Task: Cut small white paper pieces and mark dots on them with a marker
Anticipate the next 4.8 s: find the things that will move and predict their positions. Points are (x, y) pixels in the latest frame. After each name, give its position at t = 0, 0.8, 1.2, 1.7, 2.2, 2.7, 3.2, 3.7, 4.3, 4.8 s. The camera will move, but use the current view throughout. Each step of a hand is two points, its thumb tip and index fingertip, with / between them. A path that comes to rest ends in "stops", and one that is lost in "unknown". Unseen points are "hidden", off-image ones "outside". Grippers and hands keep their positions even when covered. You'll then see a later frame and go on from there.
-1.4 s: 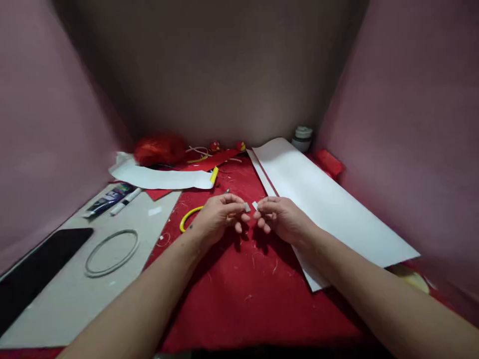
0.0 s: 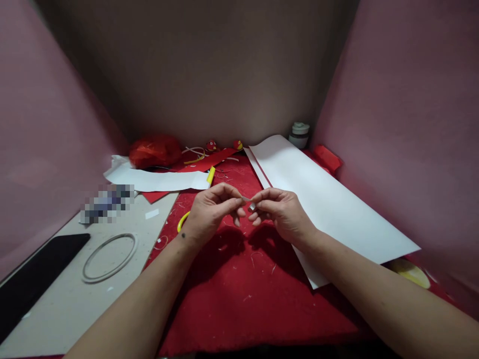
left hand: (244, 201)/(242, 199) (243, 202)/(246, 202) (252, 206)/(247, 210) (249, 207)/(246, 211) (245, 207)/(243, 211) (243, 210)/(240, 213) (244, 214)/(253, 207) (249, 217)/(255, 210) (249, 218)/(253, 212) (246, 201)/(246, 207)
right hand: (257, 207)/(255, 202) (254, 202)/(254, 205) (252, 204)/(253, 209) (252, 206)/(252, 210) (252, 209)/(251, 212) (255, 203)/(255, 204) (259, 201)/(260, 193) (260, 200)/(261, 191) (255, 205)/(258, 201) (256, 206)/(258, 200)

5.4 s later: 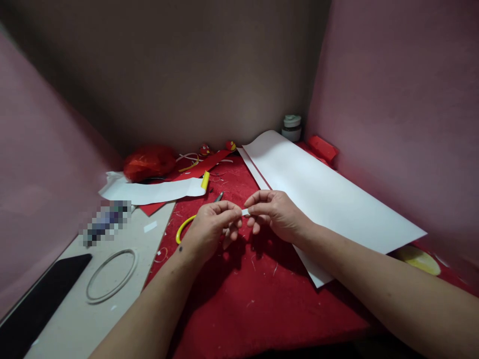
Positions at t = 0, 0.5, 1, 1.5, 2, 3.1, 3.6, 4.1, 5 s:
right hand: (248, 212)/(248, 207) (253, 212)/(249, 206) (251, 212)/(248, 205) (246, 208)/(244, 209) (250, 214)/(245, 212) (246, 216)/(247, 218) (246, 217)/(245, 217) (242, 218)/(248, 224) (245, 214)/(247, 220)

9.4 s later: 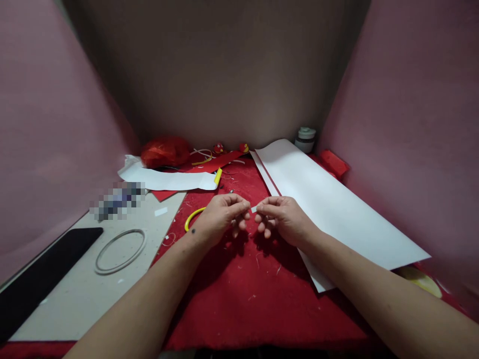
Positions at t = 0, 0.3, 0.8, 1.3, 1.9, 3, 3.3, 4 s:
small white paper piece: (254, 209) (255, 209) (255, 208) (256, 205) (272, 188) (273, 187) (273, 187) (266, 194)
scissors with orange and yellow handles: (201, 210) (201, 210) (201, 210) hidden hidden (257, 209) (257, 209) (247, 194)
left hand: (253, 203)/(248, 212) (256, 206)/(251, 212) (256, 206)/(252, 213) (237, 200)/(231, 208) unknown
right hand: (256, 208)/(258, 212) (257, 208)/(257, 212) (256, 209)/(258, 212) (257, 206)/(260, 209) (273, 186)/(275, 188) (276, 185)/(281, 187) (275, 186)/(280, 187) (267, 191)/(270, 195)

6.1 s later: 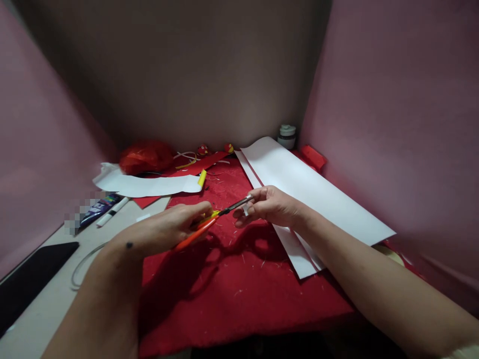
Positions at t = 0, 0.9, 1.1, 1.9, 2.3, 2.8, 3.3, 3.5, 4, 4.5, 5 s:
small white paper piece: (248, 207) (247, 208) (247, 209) (247, 209) (246, 212) (237, 202) (236, 204) (236, 209) (237, 205) (237, 208) (236, 211)
scissors with orange and yellow handles: (213, 216) (214, 219) (214, 219) (214, 219) (211, 211) (218, 194) (216, 190) (220, 191) (218, 191) (222, 191) (223, 190)
right hand: (249, 214)/(249, 211) (249, 215)/(251, 210) (249, 214)/(250, 210) (247, 215)/(249, 211) (246, 213)/(250, 211) (238, 205)/(240, 209) (236, 208)/(237, 209) (236, 208)/(240, 213) (239, 203)/(242, 211) (239, 205)/(240, 207) (237, 210)/(240, 214)

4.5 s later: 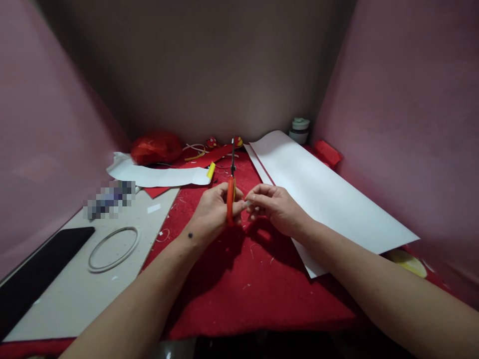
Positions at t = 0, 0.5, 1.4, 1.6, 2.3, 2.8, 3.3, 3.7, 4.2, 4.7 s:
small white paper piece: (248, 202) (247, 205) (257, 185) (266, 177) (264, 168) (263, 168) (263, 167) (264, 167) (264, 168) (266, 172)
scissors with orange and yellow handles: (232, 184) (233, 184) (231, 187) (246, 195) (254, 201) (254, 202) (252, 202) (251, 203) (250, 204) (248, 206)
left hand: (253, 202)/(242, 199) (255, 205)/(242, 200) (247, 204)/(244, 199) (243, 213)/(243, 210) (249, 217)/(251, 214) (252, 217)/(251, 215) (252, 220)/(251, 218) (247, 221)/(248, 219) (245, 222)/(245, 220) (242, 224)/(243, 222)
right hand: (249, 199)/(250, 202) (248, 205)/(250, 208) (259, 184)/(260, 186) (266, 178)/(269, 176) (265, 175)/(268, 171) (262, 179)/(266, 175) (262, 180)/(267, 175) (263, 179)/(269, 177) stops

